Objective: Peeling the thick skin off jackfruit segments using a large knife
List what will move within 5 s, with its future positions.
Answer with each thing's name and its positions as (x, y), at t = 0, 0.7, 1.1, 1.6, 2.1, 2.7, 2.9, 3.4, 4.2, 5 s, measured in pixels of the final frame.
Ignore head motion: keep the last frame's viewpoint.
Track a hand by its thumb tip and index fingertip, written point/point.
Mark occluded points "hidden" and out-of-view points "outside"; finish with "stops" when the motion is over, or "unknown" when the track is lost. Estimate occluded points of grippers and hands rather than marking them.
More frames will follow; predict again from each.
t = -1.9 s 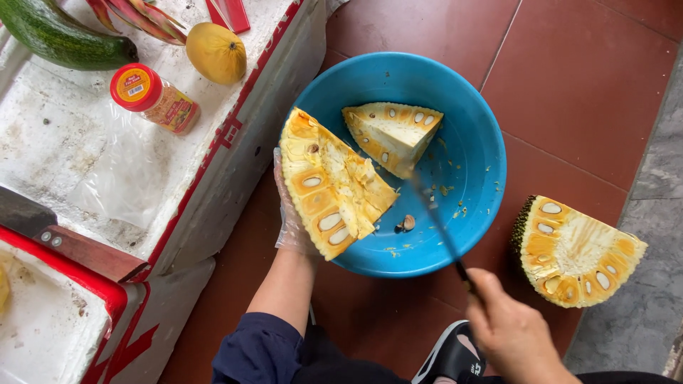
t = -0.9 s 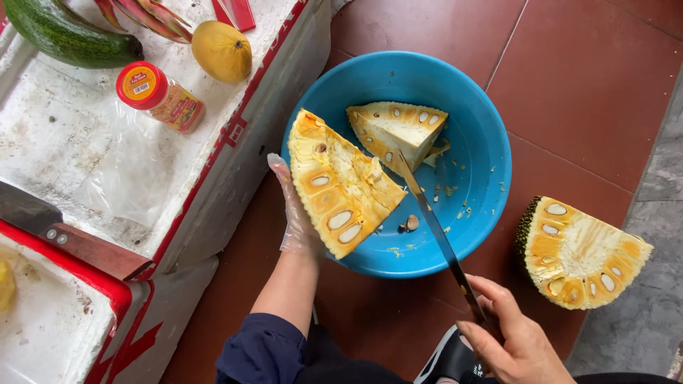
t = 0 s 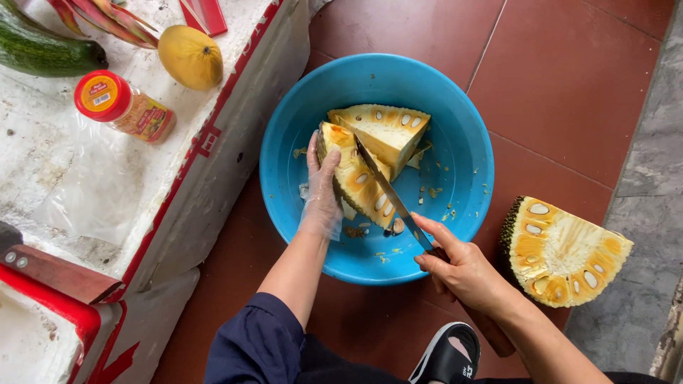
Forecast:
jackfruit wedge with hacked-out core: (355, 176) (370, 207) (374, 207) (373, 204) (373, 206) (376, 203) (375, 204) (377, 200) stops
large knife with wooden handle: (419, 235) (441, 263) (409, 269) (402, 268) (410, 271) (409, 270) (413, 264) (407, 247) stops
left hand: (336, 154)/(316, 133) (365, 225)/(348, 181) (367, 241)/(350, 202) (362, 234)/(345, 197) (359, 228)/(339, 195) (369, 228)/(348, 193) (371, 226)/(352, 189) (372, 226)/(353, 190) (369, 218)/(352, 182) (372, 211)/(357, 181)
right hand: (419, 262)/(410, 215) (460, 312)/(443, 244) (438, 333)/(421, 273) (441, 333)/(407, 277) (446, 334)/(421, 277) (444, 329)/(410, 274) (447, 322)/(419, 269) (436, 300)/(409, 249) (438, 305)/(410, 253) (437, 296)/(414, 247)

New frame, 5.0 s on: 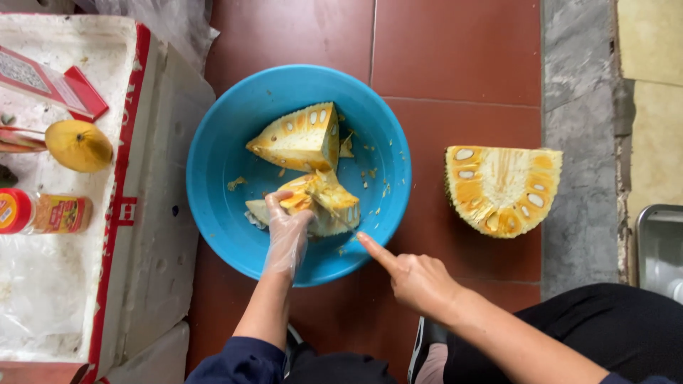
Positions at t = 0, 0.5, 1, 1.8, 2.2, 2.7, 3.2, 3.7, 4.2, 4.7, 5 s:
jackfruit wedge with hacked-out core: (318, 202) (317, 199) (314, 199) (309, 196) (302, 186) (302, 185) (287, 183) (288, 189) (289, 186) stops
large knife with wooden handle: (355, 233) (356, 223) (356, 224) (366, 228) (362, 214) (396, 221) (360, 233) (347, 220) (340, 220) (329, 213) (331, 215)
left hand: (312, 215)/(292, 192) (312, 213)/(295, 190) (309, 211)/(293, 188) (282, 197)/(272, 177) (279, 174)/(254, 164) (301, 175)/(270, 181) (285, 174)/(258, 180) (276, 178)/(257, 183) (272, 175)/(255, 182) (277, 163)/(263, 167) (279, 161)/(265, 166)
right hand: (396, 270)/(361, 233) (398, 265)/(363, 226) (403, 266)/(363, 226) (405, 259)/(364, 229) (395, 245)/(362, 203) (405, 240)/(381, 189) (382, 253)/(348, 208) (385, 252)/(348, 213) (378, 252)/(342, 213) (369, 253)/(335, 211) (372, 254)/(338, 214)

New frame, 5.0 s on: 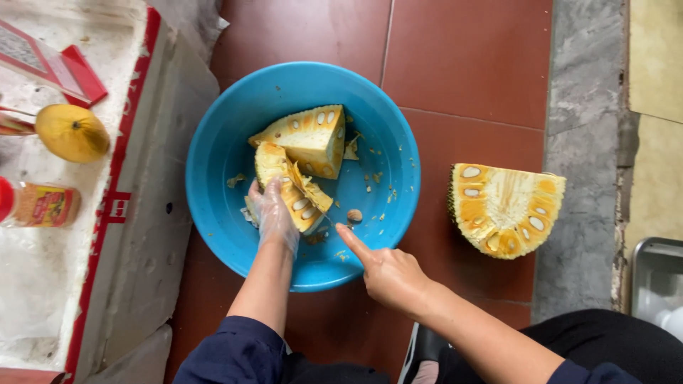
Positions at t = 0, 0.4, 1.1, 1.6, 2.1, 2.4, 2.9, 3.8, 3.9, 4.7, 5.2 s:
jackfruit wedge with hacked-out core: (290, 188) (290, 187) (288, 187) (286, 187) (283, 185) (283, 184) (288, 193) (270, 226) (273, 224) (272, 224) (282, 219)
large knife with wooden handle: (334, 225) (337, 226) (336, 220) (330, 223) (326, 221) (331, 211) (361, 238) (340, 252) (347, 241) (391, 235) (371, 276)
left hand: (285, 166)/(267, 168) (281, 170)/(263, 172) (277, 170)/(259, 175) (278, 168)/(259, 171) (282, 165)/(260, 168) (282, 168)/(259, 172) (301, 181)/(246, 179) (264, 224)/(226, 210) (266, 224)/(229, 209) (264, 221)/(231, 206) (270, 219)/(252, 204)
right hand: (374, 268)/(342, 224) (378, 266)/(343, 224) (374, 261)/(341, 216) (369, 259)/(335, 217) (367, 259)/(333, 219) (359, 246)/(331, 204) (377, 265)/(354, 214) (372, 289)/(347, 243) (378, 279)/(356, 230) (402, 276)/(393, 219) (384, 304)/(378, 238)

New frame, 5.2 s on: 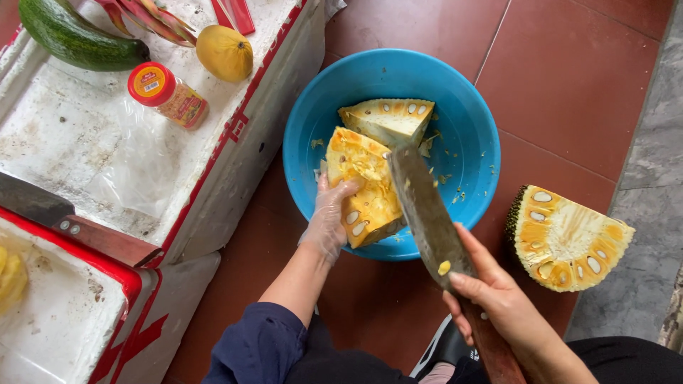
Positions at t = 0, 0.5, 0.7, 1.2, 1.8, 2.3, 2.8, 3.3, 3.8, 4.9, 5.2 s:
jackfruit wedge with hacked-out core: (365, 186) (382, 190) (384, 190) (384, 185) (390, 184) (391, 183) (388, 182) (385, 183) (385, 181) (391, 182) (382, 176)
large knife with wooden handle: (444, 256) (443, 260) (458, 261) (445, 257) (445, 255) (442, 255) (444, 257) (444, 258) (445, 263) (449, 273) (463, 248)
left hand: (361, 180)/(337, 166) (368, 192)/(350, 171) (366, 194)/(352, 169) (368, 196)/(354, 165) (372, 194)/(358, 165) (369, 193)/(358, 163) (367, 192)/(355, 163) (365, 192)/(354, 163) (366, 188)/(352, 162) (369, 193)/(357, 160) (368, 186)/(352, 152)
right hand: (456, 282)/(456, 225) (449, 292)/(455, 230) (464, 295)/(463, 231) (457, 292)/(457, 229) (455, 288)/(458, 226) (454, 295)/(451, 233) (454, 296)/(458, 233) (455, 291)/(458, 229) (456, 295)/(458, 233) (464, 308)/(457, 244) (476, 286)/(470, 223)

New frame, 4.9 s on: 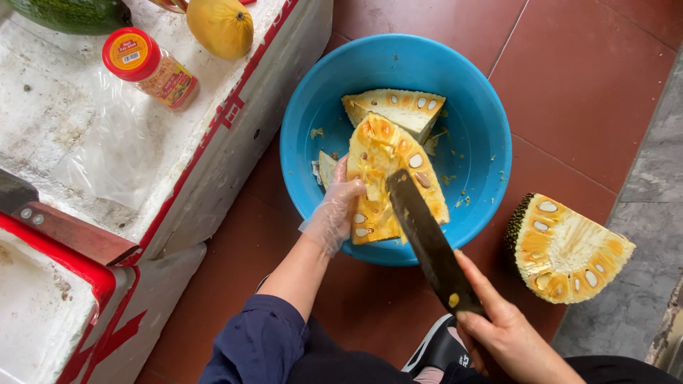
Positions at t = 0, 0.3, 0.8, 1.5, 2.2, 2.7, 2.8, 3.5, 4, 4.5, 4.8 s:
jackfruit wedge with hacked-out core: (393, 179) (384, 172) (350, 143) (323, 140) (315, 139) (313, 137) (311, 139) (355, 183) (363, 183) (359, 171) (346, 159)
large knife with wooden handle: (447, 279) (464, 256) (446, 247) (448, 236) (523, 322) (510, 306) (523, 326) (492, 247) (470, 223) (426, 255) (413, 250)
left hand: (369, 191)/(358, 153) (369, 183)/(353, 144) (348, 153)/(308, 121) (326, 154)/(280, 125) (318, 150)/(269, 123) (315, 149)/(266, 122) (313, 149)/(265, 122) (324, 190)/(329, 151) (330, 175)/(354, 158) (330, 160)/(361, 156) (318, 156)/(347, 145)
right hand: (460, 317)/(457, 250) (475, 296)/(474, 229) (453, 286)/(456, 221) (461, 282)/(449, 239) (549, 382)/(534, 324) (533, 345)/(518, 308) (554, 373)/(538, 337) (481, 299)/(480, 293) (469, 278)/(450, 280) (443, 301)/(444, 308) (425, 295)/(429, 302)

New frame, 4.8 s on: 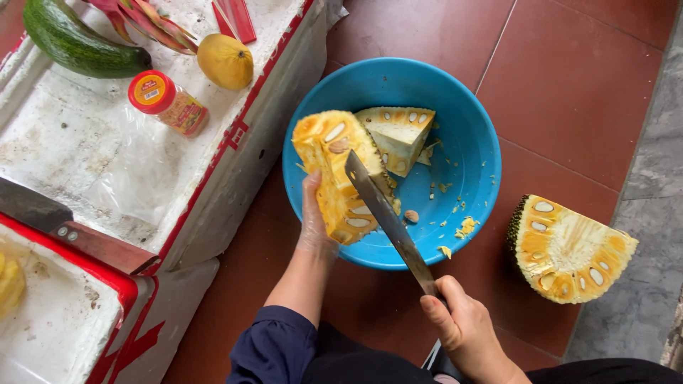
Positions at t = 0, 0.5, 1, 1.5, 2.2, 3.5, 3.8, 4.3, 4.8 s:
jackfruit wedge with hacked-out core: (341, 174) (367, 180) (372, 192) (371, 202) (363, 218) (395, 220) (378, 225) (377, 235) (383, 232)
large knife with wooden handle: (411, 256) (420, 212) (403, 195) (396, 187) (410, 194) (397, 161) (423, 212) (414, 204) (420, 199)
left hand: (315, 172)/(343, 161) (337, 175)/(346, 152) (344, 185)/(370, 174) (349, 187)/(374, 182) (362, 189)/(376, 178) (408, 244)/(392, 206) (386, 223)/(381, 209) (373, 214)/(375, 227) (384, 235)/(373, 226)
right hand: (424, 298)/(431, 307) (433, 259)/(440, 292) (417, 242)/(430, 269) (411, 237)/(419, 263) (432, 225)/(425, 232) (428, 197)/(413, 168) (442, 248)/(445, 193) (415, 224)/(429, 172) (424, 213)/(435, 167)

